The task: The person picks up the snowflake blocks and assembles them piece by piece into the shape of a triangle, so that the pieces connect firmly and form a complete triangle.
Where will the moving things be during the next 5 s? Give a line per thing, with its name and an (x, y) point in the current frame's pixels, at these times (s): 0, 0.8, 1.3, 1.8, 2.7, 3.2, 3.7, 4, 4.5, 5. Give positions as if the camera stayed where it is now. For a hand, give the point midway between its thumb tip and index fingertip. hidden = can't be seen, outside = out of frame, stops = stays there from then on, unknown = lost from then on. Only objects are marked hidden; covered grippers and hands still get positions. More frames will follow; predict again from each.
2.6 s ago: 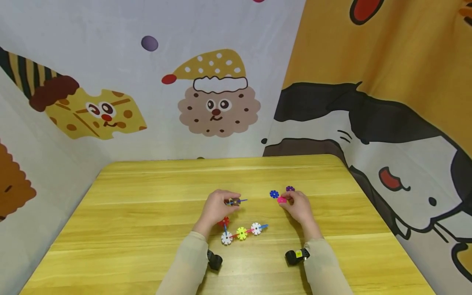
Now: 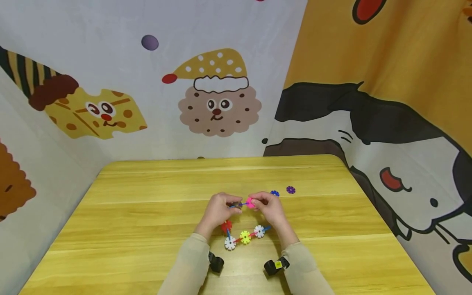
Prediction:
multicolored snowflake block assembly: (227, 226) (228, 233) stops
blue snowflake block: (275, 193) (275, 193) (275, 194) (275, 194) (269, 202) (257, 197) (252, 198) stops
right hand: (252, 200) (250, 199) (267, 195) (277, 194) (272, 202) (260, 197) (256, 198) stops

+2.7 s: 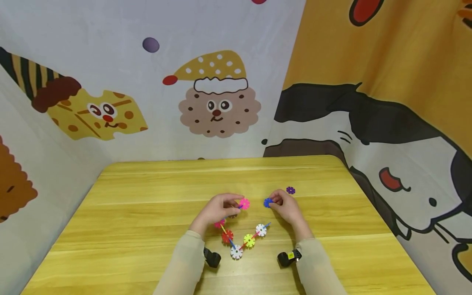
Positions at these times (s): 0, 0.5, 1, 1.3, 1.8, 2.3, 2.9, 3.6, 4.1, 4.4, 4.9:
blue snowflake block: (268, 202) (256, 197) (252, 198) (251, 199) stops
right hand: (272, 203) (260, 197) (256, 198) (255, 198) (254, 199) (254, 199) (265, 194) (295, 191) (292, 191) (291, 193) (284, 196)

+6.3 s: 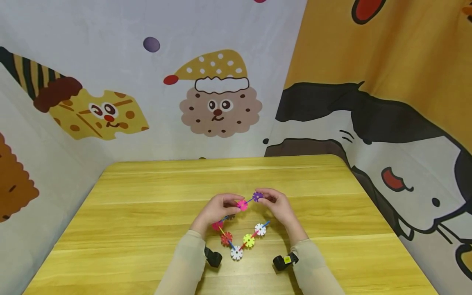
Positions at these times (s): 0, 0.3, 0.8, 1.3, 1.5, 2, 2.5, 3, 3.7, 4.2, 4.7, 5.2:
multicolored snowflake block assembly: (226, 239) (226, 239) (226, 239) (227, 240) (226, 241) (226, 244) (224, 245) (225, 245) (240, 244) stops
pink snowflake block: (243, 205) (243, 206) (243, 206) (242, 207) (240, 208) (237, 210) (229, 210) (228, 209) (233, 211) stops
purple snowflake block: (257, 197) (256, 197) (254, 197) (252, 198) (251, 197) (247, 197) (237, 196) (234, 196) (238, 196) (240, 196) stops
left hand: (243, 205) (243, 205) (243, 205) (244, 202) (247, 200) (245, 198) (235, 198) (234, 197) (237, 197) (239, 197) stops
right hand: (259, 195) (258, 196) (256, 196) (255, 196) (254, 197) (254, 198) (263, 214) (254, 213) (248, 204) stops

